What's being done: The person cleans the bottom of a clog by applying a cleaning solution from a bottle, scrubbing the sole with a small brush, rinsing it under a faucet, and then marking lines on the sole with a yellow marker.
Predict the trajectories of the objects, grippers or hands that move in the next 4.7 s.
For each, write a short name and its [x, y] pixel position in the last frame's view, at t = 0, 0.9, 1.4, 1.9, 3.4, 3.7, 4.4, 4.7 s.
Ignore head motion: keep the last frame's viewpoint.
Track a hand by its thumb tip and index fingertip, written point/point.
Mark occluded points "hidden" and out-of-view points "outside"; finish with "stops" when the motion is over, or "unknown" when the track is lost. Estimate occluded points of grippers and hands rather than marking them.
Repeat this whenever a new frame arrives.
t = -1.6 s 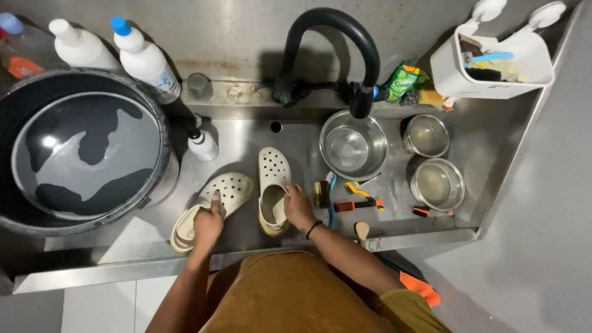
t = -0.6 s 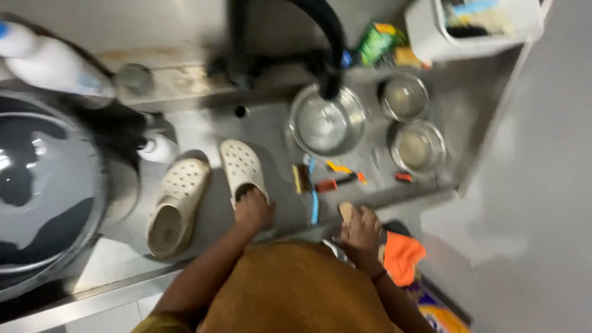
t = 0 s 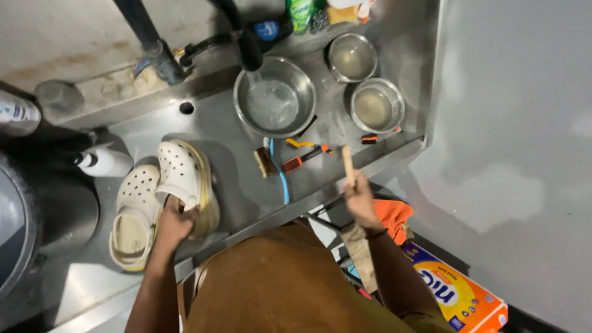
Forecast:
cream clog with yellowish sole: [187, 185] [192, 185] [162, 174] [129, 211] [197, 179] [197, 179] [200, 180] [203, 172]
cream clog with yellowish sole: [136, 216] [136, 216] [136, 216] [136, 216] [127, 216] [115, 239] stops
white spray bottle with black nozzle: [105, 163] [105, 163] [105, 163] [105, 163] [267, 210] [264, 224] [270, 192] [256, 200]
long wooden-handled brush: [349, 168] outside hidden hidden outside stops
left hand: [197, 203]/[186, 203] [190, 185]/[192, 190] [150, 196]/[148, 175] [114, 233]/[115, 213] [145, 213]/[139, 196] [152, 216]/[141, 216] [198, 183]/[190, 179] [185, 181]/[196, 177]
right hand: [347, 181]/[349, 173] outside unknown

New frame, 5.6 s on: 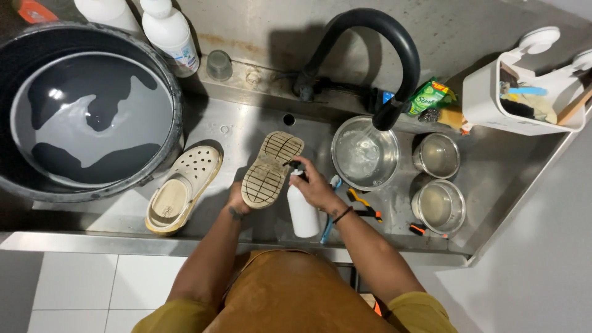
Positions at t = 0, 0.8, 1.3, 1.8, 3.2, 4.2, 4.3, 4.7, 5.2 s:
cream clog with yellowish sole: [272, 169] [278, 167] [285, 182] [276, 176] [264, 163] [257, 157] [264, 154] [258, 142] [256, 139]
white spray bottle with black nozzle: [302, 206] [311, 192] [372, 212] [415, 224] [410, 216] stops
small yellow-bristled scrub brush: [324, 197] [324, 197] [324, 197] [324, 197] [262, 175] [277, 155] [300, 145] [282, 149] [269, 138]
left hand: [247, 173]/[265, 178] [277, 204]/[250, 172] [267, 224]/[250, 185] [267, 212]/[244, 173] [250, 198]/[235, 171] [249, 187]/[236, 167] [251, 185]/[235, 155] [250, 166]/[234, 138] [252, 171]/[239, 126]
right hand: [291, 180]/[294, 160] [304, 162]/[310, 144] [377, 210]/[392, 199] [416, 220]/[443, 223] [285, 156]/[294, 149] [271, 155]/[276, 144] [290, 140]/[293, 137] [277, 149]/[286, 139] [263, 135]/[270, 123]

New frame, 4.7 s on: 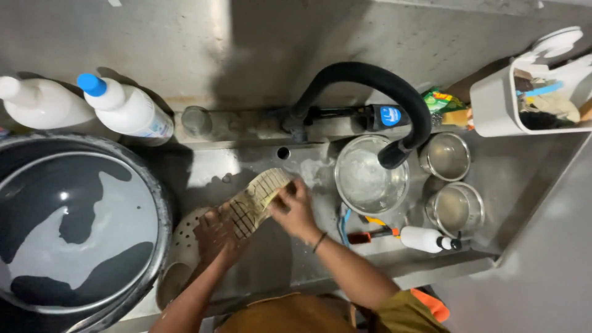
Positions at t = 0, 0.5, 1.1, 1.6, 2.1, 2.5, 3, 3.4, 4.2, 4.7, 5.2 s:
cream clog with yellowish sole: [255, 203] [253, 198] [253, 190] [254, 199] [262, 206] [270, 205] [269, 204] [266, 198] [269, 199] [270, 194] [282, 200]
small yellow-bristled scrub brush: [282, 192] [265, 187] [272, 163] [269, 175] [268, 182] [293, 249] [301, 211] [276, 204] [289, 204] [276, 201] [336, 184]
left hand: [253, 229]/[229, 205] [256, 233]/[232, 188] [238, 209]/[233, 181] [237, 210]/[243, 187] [245, 212]/[246, 189] [241, 226]/[247, 194] [245, 233]/[246, 191] [248, 212]/[250, 189] [241, 219]/[250, 194] [244, 224]/[250, 185] [277, 229]/[252, 187]
right hand: [277, 199]/[284, 185] [259, 191]/[264, 175] [268, 190]/[275, 161] [278, 176]/[273, 183] [271, 197]/[264, 187] [286, 229]/[290, 235] [302, 217]/[300, 204] [280, 212]/[280, 205] [289, 218]/[284, 208] [284, 220]/[277, 208] [327, 187]/[338, 174]

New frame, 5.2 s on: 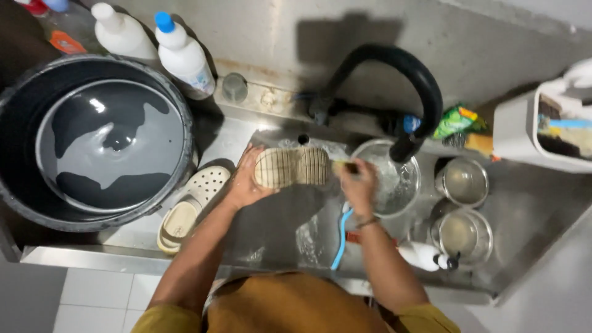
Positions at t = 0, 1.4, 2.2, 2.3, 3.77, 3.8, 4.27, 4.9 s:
cream clog with yellowish sole: [290, 167] [291, 162] [290, 164] [303, 166] [288, 172] [286, 171] [279, 169] [291, 168]
small yellow-bristled scrub brush: [344, 168] [316, 169] [309, 151] [286, 188] [300, 207] [313, 193] [287, 159] [276, 162]
left hand: [279, 192]/[266, 150] [280, 181]/[266, 144] [282, 185]/[302, 150] [281, 180]/[299, 146] [271, 194]/[268, 154] [266, 193]/[264, 153] [270, 183]/[268, 155] [268, 183]/[271, 153]
right hand: [335, 170]/[349, 161] [301, 171]/[313, 162] [298, 183]/[305, 168] [284, 205]/[286, 190] [300, 229]/[299, 208] [312, 223]/[314, 203] [282, 177]/[282, 159] [280, 207]/[273, 194]

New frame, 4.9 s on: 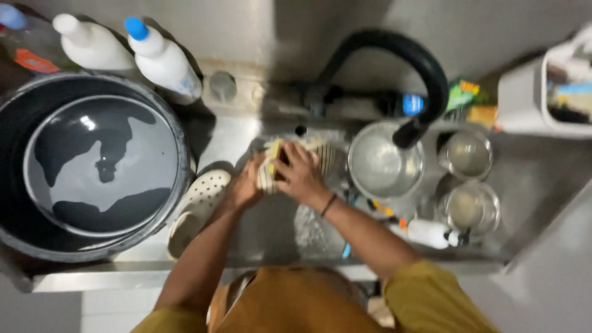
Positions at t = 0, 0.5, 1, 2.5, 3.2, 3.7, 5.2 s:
cream clog with yellowish sole: [292, 164] [296, 167] [292, 165] [292, 164] [273, 168] [267, 175] [272, 174]
small yellow-bristled scrub brush: [277, 159] [286, 187] [381, 167] [313, 213] [293, 195] [276, 166] [308, 208]
left hand: [271, 182]/[271, 150] [266, 186]/[267, 151] [261, 192]/[261, 155] [257, 193]/[261, 150] [264, 171]/[275, 154] [261, 178]/[272, 159] [283, 172]/[287, 158]
right hand: [285, 204]/[277, 192] [294, 197]/[285, 186] [366, 182]/[374, 162] [323, 229]/[319, 204] [295, 199]/[291, 174] [282, 181]/[282, 156] [315, 218]/[310, 191]

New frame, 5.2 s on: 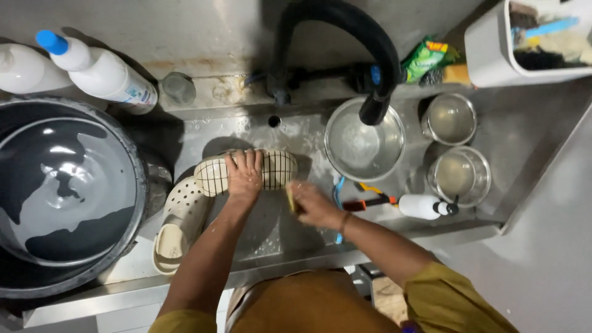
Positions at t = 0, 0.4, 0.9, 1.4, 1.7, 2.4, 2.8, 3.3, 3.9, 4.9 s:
cream clog with yellowish sole: [246, 172] [243, 165] [249, 168] [250, 168] [254, 169] [257, 169] [257, 154] [258, 173] [251, 181] [239, 206]
small yellow-bristled scrub brush: [293, 198] [325, 127] [302, 177] [325, 197] [330, 196] stops
black gooseneck faucet spout: [356, 23] [356, 23] [356, 23] [356, 23] [356, 23] [356, 23] [356, 23] [366, 55] [268, 92] [270, 85]
left hand: [257, 168]/[258, 152] [263, 168]/[273, 147] [267, 172]/[274, 151] [264, 173]/[272, 145] [270, 189]/[264, 143] [265, 183]/[267, 141] [259, 172]/[274, 132] [259, 188]/[278, 150] [260, 187]/[269, 163] [253, 217]/[223, 184]
right hand: [301, 208]/[290, 181] [320, 152]/[337, 114] [308, 192]/[297, 167] [320, 210]/[319, 180] [327, 110]/[324, 101] [319, 84]/[320, 81] [345, 128]/[349, 126] [369, 114]/[375, 89] [289, 157]/[291, 126] [259, 159]/[256, 122]

